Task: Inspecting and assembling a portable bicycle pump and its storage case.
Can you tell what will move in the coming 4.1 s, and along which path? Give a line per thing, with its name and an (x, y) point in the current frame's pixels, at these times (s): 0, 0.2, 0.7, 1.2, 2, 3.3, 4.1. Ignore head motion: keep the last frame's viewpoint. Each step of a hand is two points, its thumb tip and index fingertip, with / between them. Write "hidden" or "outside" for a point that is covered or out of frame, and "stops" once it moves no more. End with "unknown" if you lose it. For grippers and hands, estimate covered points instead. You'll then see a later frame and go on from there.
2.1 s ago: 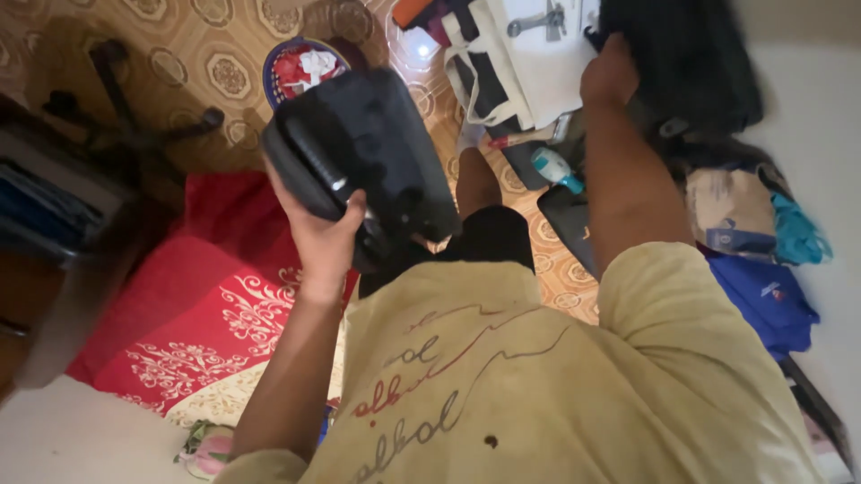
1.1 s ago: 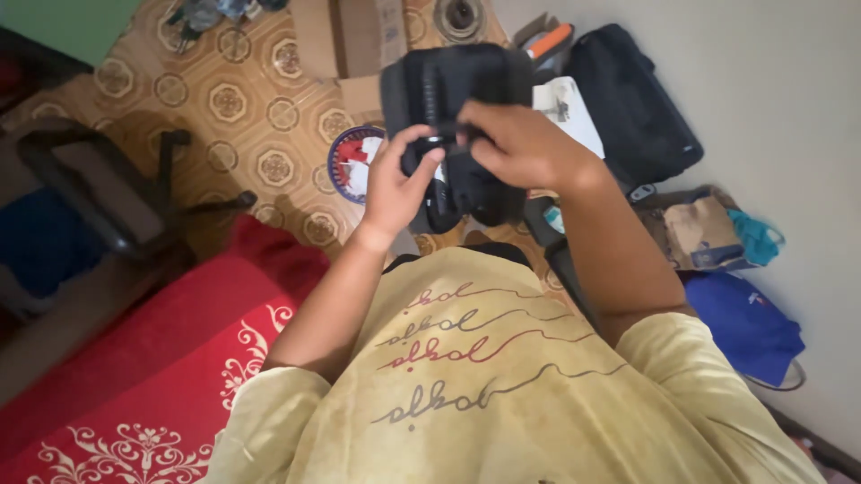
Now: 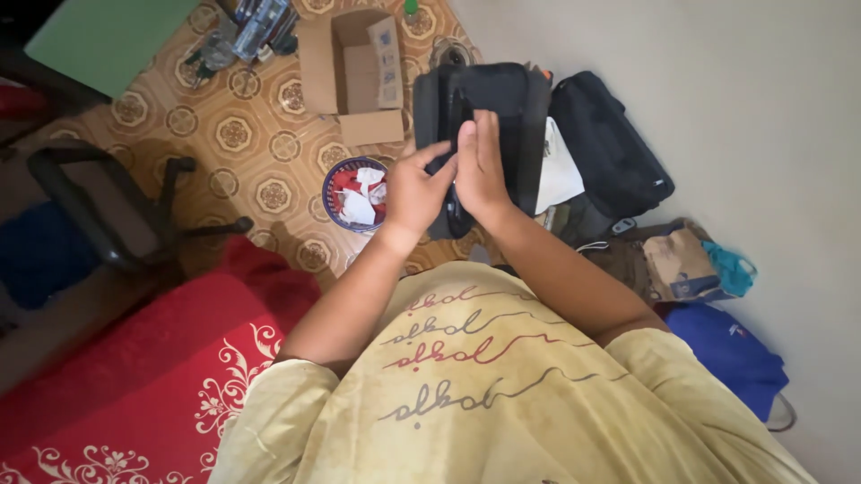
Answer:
black tool case with mini pump: (482, 137) (492, 137) (492, 133) (476, 132) (461, 105) (474, 115) (422, 153)
flat black lever tool: (461, 121) (469, 113) (470, 118) (452, 103) (475, 114) (499, 139) hidden
left hand: (456, 159)/(447, 142) (468, 157)/(462, 142) (480, 157)/(465, 144) (462, 155)/(448, 130) (426, 160)/(399, 108) (446, 147)/(386, 95) (402, 178)/(372, 136)
right hand: (469, 127)/(465, 117) (471, 126)/(468, 108) (484, 104)/(458, 86) (468, 108)/(453, 84) (475, 131)/(486, 106) (496, 150)/(504, 104) (439, 177)/(433, 140)

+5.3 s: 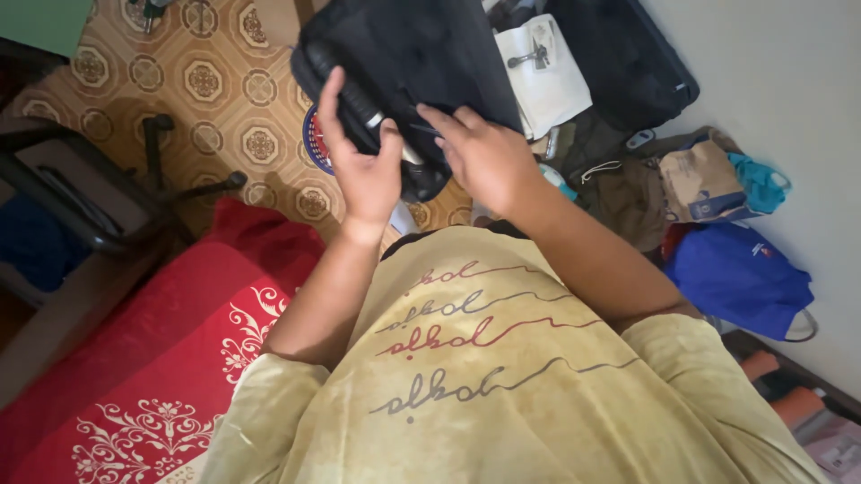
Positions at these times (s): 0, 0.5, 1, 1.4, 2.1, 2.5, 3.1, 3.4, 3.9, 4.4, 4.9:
black tool case with mini pump: (401, 83) (399, 82) (396, 87) (411, 91) (415, 86) (400, 81) (389, 78) (331, 69) (360, 67) (412, 60) (425, 49)
flat black lever tool: (420, 118) (418, 111) (416, 103) (412, 94) (405, 77) (397, 86) (365, 68) (311, 77) (343, 60) (402, 48) (410, 48)
left hand: (389, 126)/(340, 75) (385, 124)/(322, 82) (383, 121)/(318, 81) (404, 135)/(343, 95) (417, 136)/(353, 97) (391, 116)/(319, 72) (385, 122)/(315, 69) (331, 113)/(261, 59) (350, 95)/(300, 38) (409, 77)/(392, 63) (426, 73)/(414, 68)
right hand: (438, 147)/(420, 108) (430, 134)/(422, 81) (433, 131)/(421, 83) (421, 126)/(417, 74) (409, 108)/(431, 91) (429, 127)/(438, 99) (397, 119)/(404, 90) (390, 173)/(389, 161) (497, 144)/(499, 143) (536, 72)/(531, 54) (524, 52)/(528, 45)

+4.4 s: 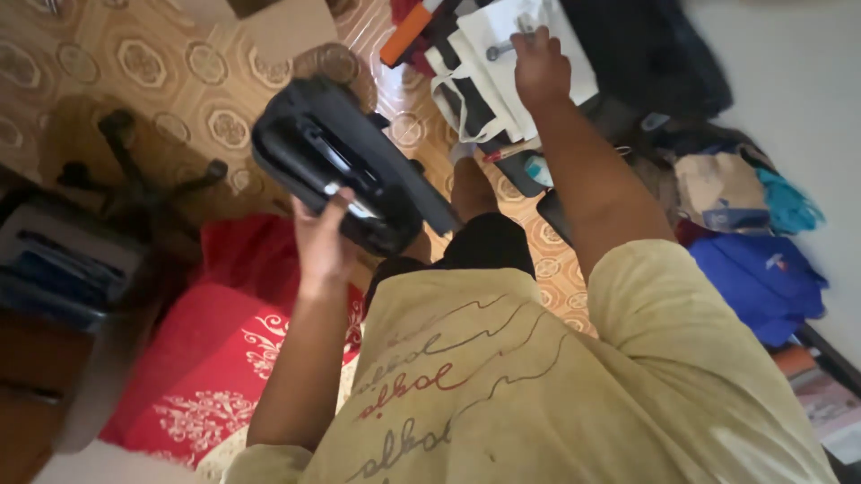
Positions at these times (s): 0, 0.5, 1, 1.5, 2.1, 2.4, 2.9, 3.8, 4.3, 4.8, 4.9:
black tool case with mini pump: (347, 164) (360, 143) (315, 207) (237, 324) (208, 359) (263, 379) (312, 399) (304, 396) (251, 317) (250, 315) (244, 307)
flat black lever tool: (331, 152) (341, 147) (297, 210) (224, 330) (193, 362) (235, 376) (290, 397) (274, 388) (241, 321) (227, 328) (224, 325)
silver socket wrench: (506, 47) (497, 41) (359, 265) (265, 366) (295, 394) (305, 406) (304, 408) (290, 369) (329, 344) (304, 377) (340, 465)
left hand: (346, 193)/(324, 170) (366, 180)/(352, 169) (327, 248)/(320, 234) (253, 358)/(243, 342) (229, 381)/(221, 370) (265, 398)/(255, 383) (315, 418)/(299, 402) (300, 414)/(289, 395) (283, 344)/(263, 327) (273, 346)/(247, 317) (263, 342)/(242, 310)
right hand: (523, 60)/(517, 34) (502, 53)/(507, 45) (373, 284)/(374, 268) (279, 381)/(263, 377) (291, 410)/(286, 399) (300, 426)/(306, 415) (300, 419)/(310, 425) (280, 390)/(294, 376) (326, 370)/(324, 355) (293, 390)/(307, 386) (273, 450)/(287, 473)

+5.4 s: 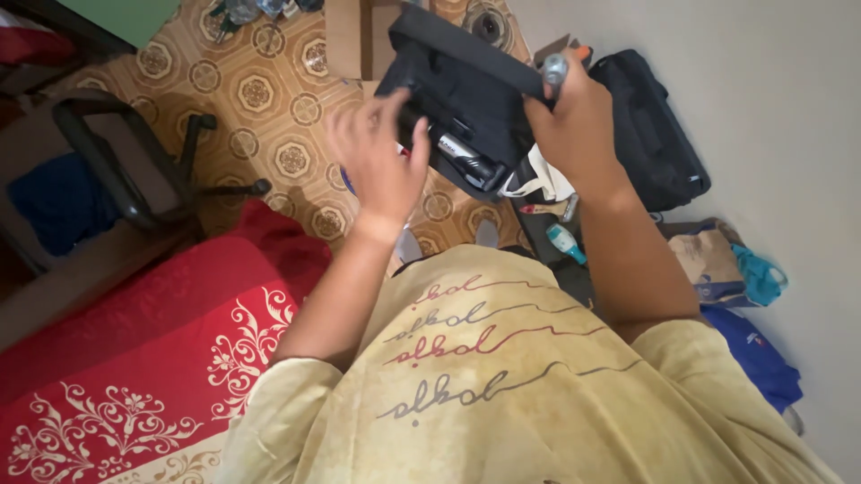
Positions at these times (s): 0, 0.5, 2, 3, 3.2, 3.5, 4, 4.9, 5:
black tool case with mini pump: (460, 105) (444, 117) (426, 129) (438, 90) (443, 91) (448, 95) (438, 86) (454, 95) (451, 98)
silver socket wrench: (553, 75) (537, 67) (423, 112) (429, 82) (430, 77) (434, 80) (426, 71) (405, 100) (405, 103)
left hand: (417, 119)/(380, 92) (423, 97)/(414, 99) (398, 104)/(398, 99) (402, 93)/(404, 74) (409, 81)/(402, 75) (411, 81)/(406, 76) (408, 88)/(391, 54) (369, 85)/(385, 74) (362, 87)/(378, 72)
right hand: (527, 90)/(543, 70) (508, 90)/(536, 82) (432, 118)/(437, 100) (446, 85)/(440, 84) (451, 83)/(446, 78) (444, 86)/(446, 78) (448, 69)/(440, 75) (426, 112)/(425, 85) (430, 114)/(428, 82)

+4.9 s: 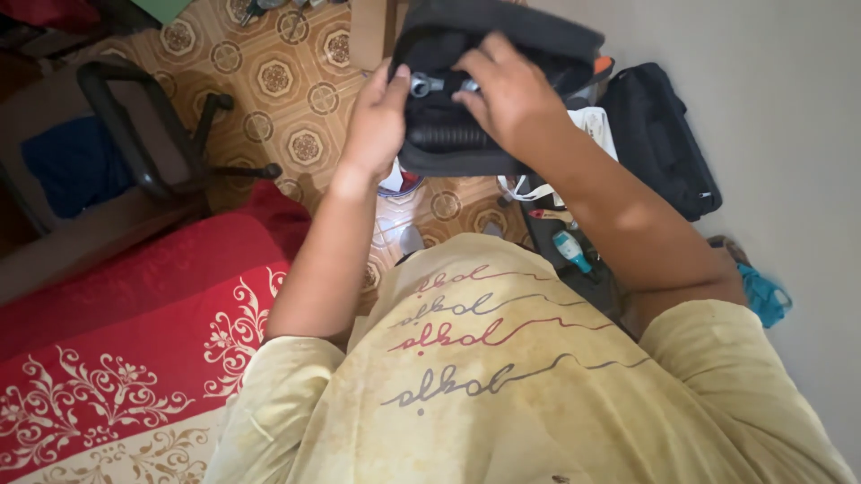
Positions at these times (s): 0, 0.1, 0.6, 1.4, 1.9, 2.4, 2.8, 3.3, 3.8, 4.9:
black tool case with mini pump: (487, 87) (484, 91) (428, 122) (475, 165) (466, 176) (385, 136) (238, 210) (237, 281) (245, 278) (239, 275)
silver socket wrench: (441, 86) (442, 88) (420, 133) (476, 159) (458, 172) (380, 142) (240, 221) (238, 290) stops
white patch kit box: hidden hidden hidden (586, 145) (569, 130) (458, 100) (450, 131) (376, 159) (398, 139) (433, 93)
left hand: (406, 71)/(422, 62) (399, 72)/(415, 59) (364, 131)/(386, 131) (428, 163)/(430, 160) (413, 188)/(417, 187) (350, 156)/(359, 146) (230, 251)/(237, 245) (240, 318)/(256, 314) (256, 310)/(265, 316) (409, 122)/(435, 89)
right hand: (461, 100)/(463, 73) (466, 102)/(467, 69) (570, 139)/(570, 139) (580, 150)/(604, 149) (569, 138)/(578, 136) (450, 143)/(457, 80) (431, 175)/(431, 127) (366, 197)/(356, 153) (387, 179)/(384, 135) (470, 91)/(421, 41)

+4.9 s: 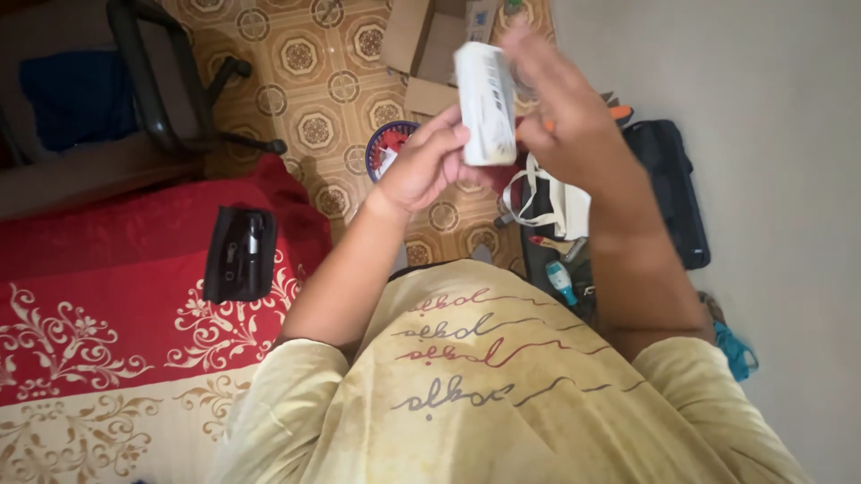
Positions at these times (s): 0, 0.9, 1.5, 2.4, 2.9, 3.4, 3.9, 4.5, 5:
white patch kit box: (486, 104) (468, 86) (499, 113) (484, 141) (479, 123) (480, 131) (485, 132) (485, 137) (489, 139)
small glue tube: hidden hidden hidden (492, 164) (502, 155) (514, 144) (527, 133) (525, 159) hidden
left hand: (463, 126)/(490, 101) (434, 90)/(473, 68) (477, 104)/(485, 85) (462, 129)/(442, 136) (439, 104)/(445, 145) (433, 113)/(437, 146) (433, 118)/(442, 146) (433, 122)/(447, 152) (435, 124)/(445, 152)
right hand: (537, 110)/(510, 51) (472, 131)/(500, 68) (506, 137)/(528, 55) (518, 166)/(482, 131) (531, 138)/(541, 86) (506, 150)/(529, 106) (516, 157)/(525, 148) (531, 146)/(537, 118) (514, 156)/(531, 127)

